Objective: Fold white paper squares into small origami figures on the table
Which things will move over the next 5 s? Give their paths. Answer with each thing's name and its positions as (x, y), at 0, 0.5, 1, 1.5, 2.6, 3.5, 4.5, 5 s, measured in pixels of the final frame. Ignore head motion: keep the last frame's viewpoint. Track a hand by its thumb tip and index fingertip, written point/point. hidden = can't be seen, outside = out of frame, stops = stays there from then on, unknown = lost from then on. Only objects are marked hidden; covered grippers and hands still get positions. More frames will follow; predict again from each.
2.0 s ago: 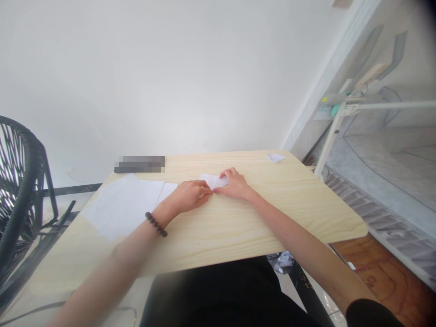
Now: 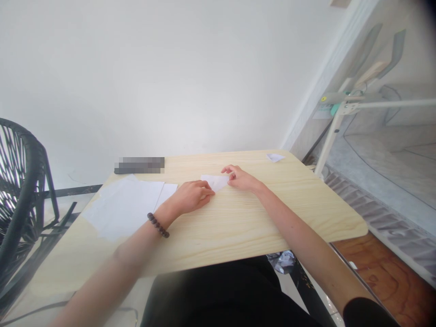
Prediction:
left hand: (210, 196)/(215, 196) (205, 187)/(206, 182) (203, 187)/(205, 178) (203, 188)/(206, 179) (203, 188)/(207, 178) (204, 188)/(209, 178) (203, 188)/(208, 177) (204, 188)/(207, 183)
right hand: (231, 183)/(223, 174) (221, 185)/(216, 178) (218, 187)/(214, 177) (218, 187)/(214, 177) (219, 187)/(213, 177) (219, 186)/(219, 173) (219, 188)/(216, 178) (221, 183)/(220, 183)

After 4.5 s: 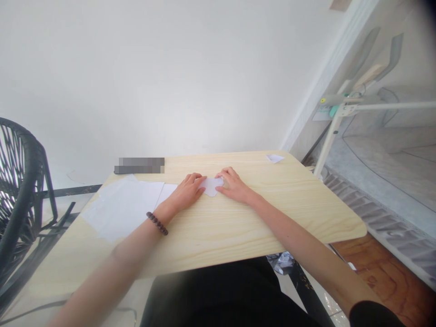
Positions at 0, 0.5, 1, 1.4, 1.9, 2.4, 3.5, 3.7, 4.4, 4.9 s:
left hand: (203, 189)/(208, 177) (204, 188)/(207, 183) (205, 189)/(209, 185) (205, 189)/(209, 187) (206, 189)/(210, 188) (205, 190)/(210, 188) (204, 189)/(203, 188) (204, 189)/(204, 178) (208, 185)/(201, 169) (209, 186)/(205, 171)
right hand: (219, 189)/(216, 179) (220, 184)/(219, 184) (221, 183)/(213, 182) (218, 186)/(215, 186) (216, 187)/(213, 188) (217, 187)/(212, 187) (224, 186)/(221, 183) (222, 187)/(221, 184) (219, 184)/(218, 171) (215, 187)/(214, 184)

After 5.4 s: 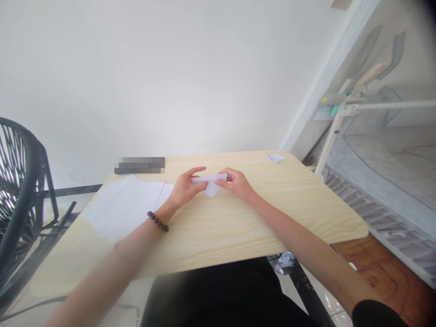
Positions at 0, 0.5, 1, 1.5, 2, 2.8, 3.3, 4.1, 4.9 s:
left hand: (208, 184)/(206, 169) (204, 189)/(209, 174) (207, 184)/(204, 175) (207, 185)/(206, 176) (207, 184)/(205, 180) (203, 189)/(210, 179) (206, 185)/(208, 183) (203, 183)/(205, 186) (205, 185)/(205, 189)
right hand: (218, 183)/(218, 178) (221, 183)/(221, 178) (216, 185)/(215, 179) (223, 189)/(213, 174) (220, 185)/(214, 187) (220, 182)/(219, 184) (219, 182)/(218, 183) (223, 180)/(222, 186) (219, 183)/(218, 186)

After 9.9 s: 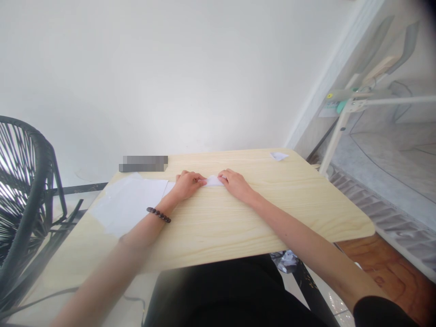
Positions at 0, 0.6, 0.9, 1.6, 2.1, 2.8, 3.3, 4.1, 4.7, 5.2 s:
left hand: (205, 182)/(206, 181) (207, 186)/(214, 186) (208, 184)/(211, 184) (209, 183)/(211, 182) (209, 185)/(212, 185) (207, 182)/(209, 182) (203, 180)/(202, 181) (209, 185)/(212, 183) (208, 184)/(211, 183) (203, 180)/(204, 179)
right hand: (221, 178)/(219, 179) (221, 178)/(219, 180) (219, 185)/(218, 181) (218, 184)/(216, 184) (217, 185)/(214, 187) (220, 180)/(216, 180) (226, 177)/(222, 178) (217, 184)/(216, 185) (220, 183)/(218, 184) (226, 181)/(225, 179)

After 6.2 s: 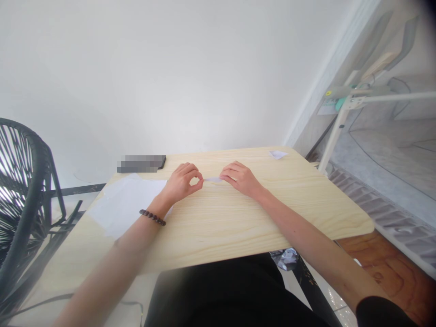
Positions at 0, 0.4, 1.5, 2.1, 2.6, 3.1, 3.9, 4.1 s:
left hand: (201, 181)/(203, 181) (205, 183)/(206, 181) (206, 184)/(210, 182) (211, 186)/(206, 186) (210, 187)/(201, 186) (205, 182)/(205, 184) (206, 187)/(210, 180) (206, 187)/(209, 177)

